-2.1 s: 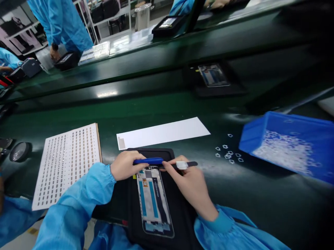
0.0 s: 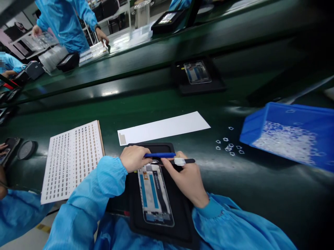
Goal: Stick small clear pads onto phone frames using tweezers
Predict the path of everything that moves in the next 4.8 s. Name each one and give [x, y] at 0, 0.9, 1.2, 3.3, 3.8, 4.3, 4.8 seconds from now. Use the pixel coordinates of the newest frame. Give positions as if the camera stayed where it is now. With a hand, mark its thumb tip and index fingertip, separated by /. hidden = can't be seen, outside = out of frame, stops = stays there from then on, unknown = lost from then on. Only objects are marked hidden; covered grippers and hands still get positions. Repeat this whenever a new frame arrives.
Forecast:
blue pen-shaped tool: [159, 155] [133, 159] [130, 210] [116, 193] [77, 174] [69, 141] [69, 143]
black tweezers with white wrap: [178, 162] [201, 161] [196, 164] [199, 137] [184, 149] [239, 243] [235, 163]
black tray with phone frame: [156, 193] [158, 195] [158, 197] [99, 95] stops
black tray with phone frame: [198, 74] [198, 74] [198, 74] [157, 178] [155, 182] stops
left hand: [150, 159]/[149, 158] [137, 161]/[139, 154] [132, 213]/[128, 188] [130, 192]/[122, 170] [87, 167]/[99, 172] [75, 137]/[82, 142] [76, 138]/[82, 142]
right hand: [163, 158]/[168, 166] [184, 152]/[182, 155] [186, 155]/[176, 148] [195, 133]/[184, 127] [170, 147]/[169, 139] [227, 237]/[203, 222] [245, 167]/[220, 150]

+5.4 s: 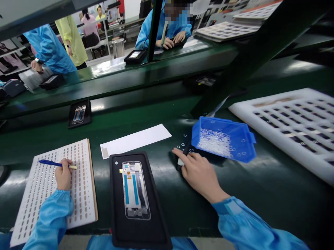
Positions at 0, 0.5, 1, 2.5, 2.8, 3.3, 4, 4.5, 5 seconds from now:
blue pen-shaped tool: [56, 164] [61, 165] [61, 149] [106, 166] [112, 154] [108, 156] [119, 161] [120, 166] [125, 167]
black tweezers with white wrap: [182, 158] [164, 156] [147, 153] [144, 158] [152, 159] [220, 138] [145, 164] stops
left hand: [65, 158]/[71, 163] [67, 158]/[74, 166] [72, 150]/[69, 148] [125, 164]/[121, 164] [125, 158]/[118, 157] [122, 159]/[118, 157] [129, 166]/[129, 165] [131, 168]/[131, 168] [132, 167]/[132, 167]

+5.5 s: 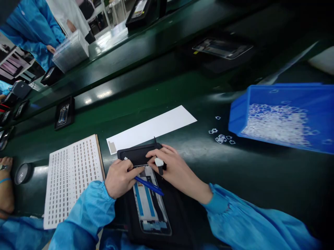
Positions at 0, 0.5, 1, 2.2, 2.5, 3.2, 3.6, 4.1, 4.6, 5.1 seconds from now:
blue pen-shaped tool: [146, 183] [148, 182] [148, 184] [124, 164] [124, 165] [125, 165] [113, 160] [150, 156] stops
black tweezers with white wrap: [159, 160] outside outside [120, 132] [121, 133] [124, 131] [170, 162] [170, 164] stops
left hand: [135, 170]/[142, 167] [134, 170]/[142, 166] [134, 170]/[143, 166] [111, 156]/[118, 149] [111, 156]/[118, 149] [111, 156]/[118, 149] [109, 152]/[113, 146] [143, 162]/[142, 164] stops
right hand: [156, 163]/[148, 161] [290, 118]/[296, 110] [295, 114]/[313, 99] [112, 136]/[116, 136] [112, 136]/[117, 137] [112, 132]/[121, 134] [153, 158]/[160, 165] [154, 161]/[158, 168] stops

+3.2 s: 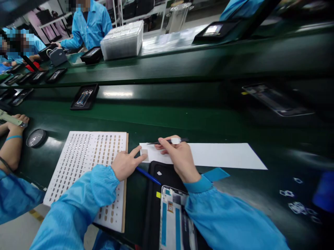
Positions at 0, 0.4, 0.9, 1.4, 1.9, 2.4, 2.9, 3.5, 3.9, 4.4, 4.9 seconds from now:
blue pen-shaped tool: [148, 176] [143, 166] [190, 182] [190, 183] [191, 183] [192, 185] [196, 189] [194, 186] [182, 179] outside [106, 101]
black tweezers with white wrap: [172, 141] [233, 206] [228, 206] [229, 208] [229, 209] [231, 210] [230, 212] [224, 215] [251, 221] [269, 229] [202, 174]
black tray with phone frame: [176, 216] [176, 216] [176, 216] [176, 216] [176, 216] [176, 216] [176, 216] [176, 216] [183, 237] [188, 246] [127, 103]
left hand: [134, 159]/[144, 155] [142, 156]/[147, 151] [180, 184]/[174, 185] [180, 185]/[176, 185] [180, 185]/[176, 184] [181, 188]/[178, 185] [180, 188]/[176, 186] [179, 187]/[176, 186] [173, 184]/[169, 177] outside/[140, 202] [117, 106]/[112, 103]
right hand: [158, 136]/[162, 142] [208, 190]/[207, 199] [204, 193]/[202, 202] [205, 193]/[200, 203] [204, 193]/[202, 204] [206, 194]/[201, 204] [206, 196]/[204, 205] [203, 200]/[205, 209] [223, 199]/[220, 202] [251, 207]/[231, 191] [210, 175]/[193, 158]

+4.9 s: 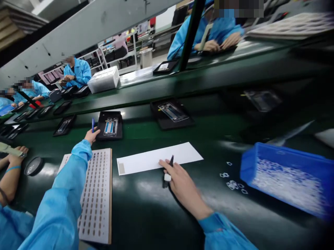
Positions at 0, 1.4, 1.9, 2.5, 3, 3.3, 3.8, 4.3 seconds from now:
blue pen-shaped tool: [93, 126] [118, 232] [64, 182] [90, 149] [100, 166] [111, 180] [118, 169] [117, 168]
black tweezers with white wrap: [168, 174] [203, 172] [158, 191] [161, 192] [153, 180] [154, 181] [159, 181] [318, 183]
black tray with phone frame: [110, 126] [95, 125] stops
black tray with phone frame: [172, 113] [155, 220] [153, 223] stops
left hand: [102, 130]/[98, 127] [120, 234]/[119, 203] [75, 173]/[83, 188] [96, 153]/[94, 150] [114, 168]/[109, 165] [130, 180]/[124, 178] [133, 174]/[126, 171] [133, 173]/[126, 170]
right hand: [173, 174]/[159, 162] [192, 164]/[191, 159] [151, 188]/[145, 182] [154, 188]/[148, 183] [138, 178]/[142, 172] [137, 179]/[142, 173] [144, 181]/[149, 173] [299, 187]/[291, 176]

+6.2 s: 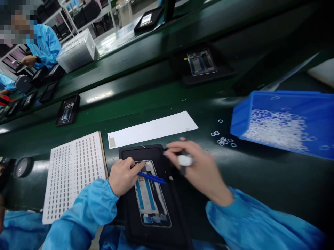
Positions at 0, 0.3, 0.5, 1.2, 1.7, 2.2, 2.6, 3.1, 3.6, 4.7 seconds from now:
blue pen-shaped tool: [150, 177] [152, 180] [151, 180] [147, 156] [191, 116] [300, 104] [196, 113] [120, 152] [123, 152] [133, 152]
black tweezers with white wrap: [184, 158] [286, 146] outside [177, 156] [186, 157] [191, 153] [195, 151] [135, 132] [120, 128] [169, 158]
left hand: [135, 168]/[143, 162] [135, 166]/[143, 161] [134, 167]/[143, 162] [160, 164]/[160, 154] [202, 119]/[207, 118] [261, 121]/[265, 117] [210, 141]/[202, 146] [108, 150]/[115, 142] [110, 151]/[118, 141] [131, 154]/[133, 152]

